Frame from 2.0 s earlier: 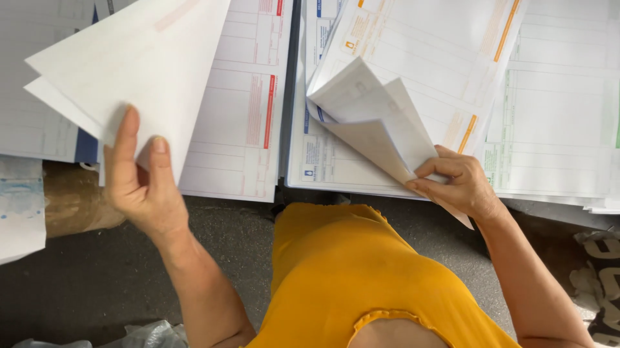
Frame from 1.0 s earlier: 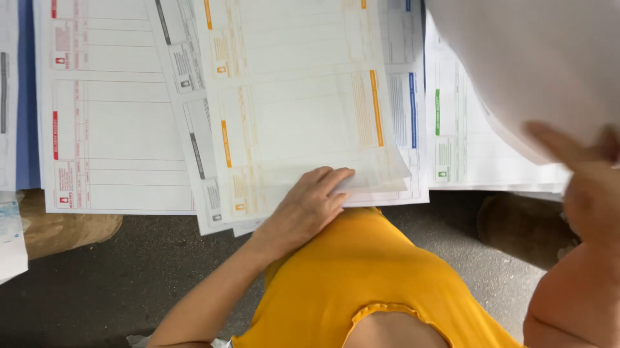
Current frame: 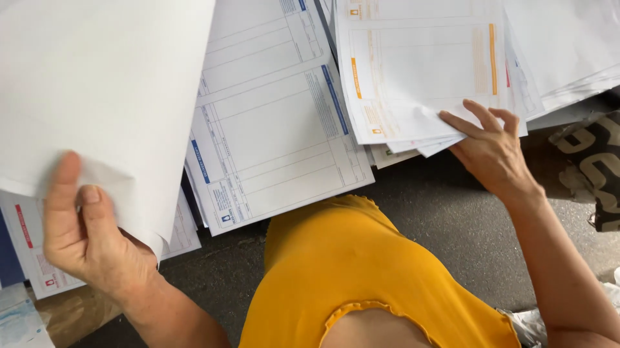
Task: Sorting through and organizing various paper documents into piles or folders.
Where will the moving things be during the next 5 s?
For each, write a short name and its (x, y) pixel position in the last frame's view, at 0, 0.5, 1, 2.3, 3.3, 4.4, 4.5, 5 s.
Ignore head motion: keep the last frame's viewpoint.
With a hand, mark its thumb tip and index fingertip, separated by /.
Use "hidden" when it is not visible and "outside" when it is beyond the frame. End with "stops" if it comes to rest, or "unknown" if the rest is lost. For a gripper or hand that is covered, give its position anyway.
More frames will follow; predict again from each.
set of printed forms with orange top sheet: (426, 68) (532, 53) (387, 45) hidden (519, 0) (483, 34) (483, 34) hidden
set of printed forms with orange top sheet: (102, 97) (289, 74) (355, 132) hidden (519, 0) (483, 34) (483, 34) hidden
left hand: (175, 156)/(124, 128) (353, 135)/(386, 114) (431, 141)/(432, 134) outside (256, 140)/(254, 124) (266, 189)/(265, 172) (245, 208)/(245, 192) (204, 250)/(204, 234)
right hand: (448, 149)/(449, 141) (536, 61)/(541, 49) (444, 112)/(431, 105) outside (586, 79)/outside outside outside outside

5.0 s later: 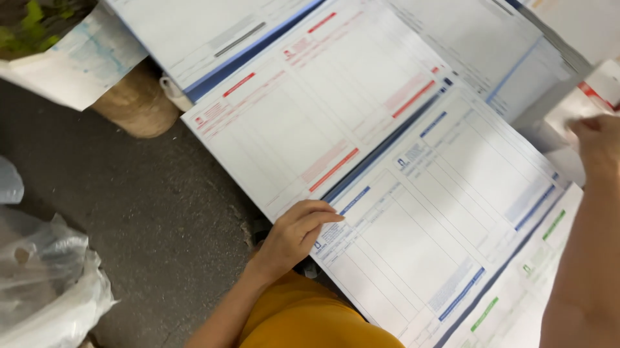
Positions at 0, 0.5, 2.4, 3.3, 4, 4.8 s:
set of printed forms with orange top sheet: hidden (505, 27) (505, 27) (331, 67) (431, 180) (393, 213)
set of printed forms with orange top sheet: hidden hidden hidden outside (172, 24) outside
left hand: (320, 220)/(335, 215) (320, 210)/(334, 199) (42, 0)/outside outside (135, 92)/(147, 85) (116, 14)/outside
right hand: (571, 130)/(576, 128) (520, 138)/(523, 137) unknown

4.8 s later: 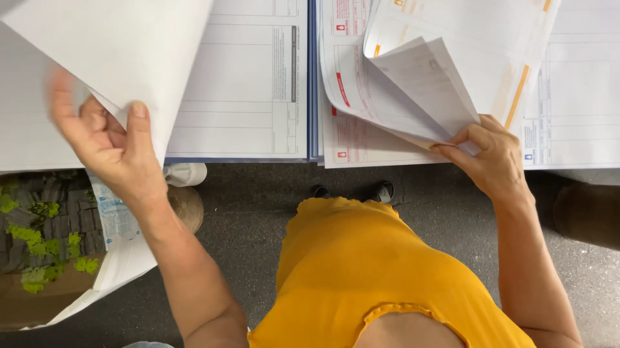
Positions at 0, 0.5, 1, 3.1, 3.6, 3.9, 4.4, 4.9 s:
set of printed forms with orange top sheet: (450, 63) (467, 65) (571, 88) outside outside outside outside hidden
set of printed forms with orange top sheet: (126, 53) (274, 44) (362, 52) (475, 57) (469, 57) (475, 33) outside (560, 47)
left hand: (147, 103)/(112, 88) (354, 110)/(379, 99) (407, 148)/(409, 139) (532, 151)/(524, 142) (503, 132)/(481, 136) (465, 71)/(455, 69) (601, 74)/outside (608, 154)/(616, 146)
right hand: (437, 149)/(452, 144) (512, 109)/(539, 70) outside/(614, 123) outside outside outside outside outside

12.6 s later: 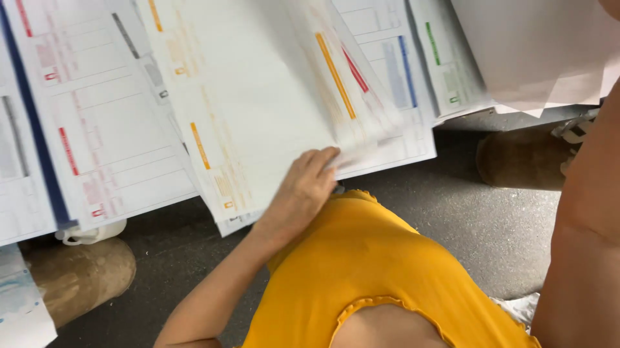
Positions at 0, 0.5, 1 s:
left hand: (324, 182)/(330, 165) (311, 175)/(306, 174) (315, 176)/(314, 173)

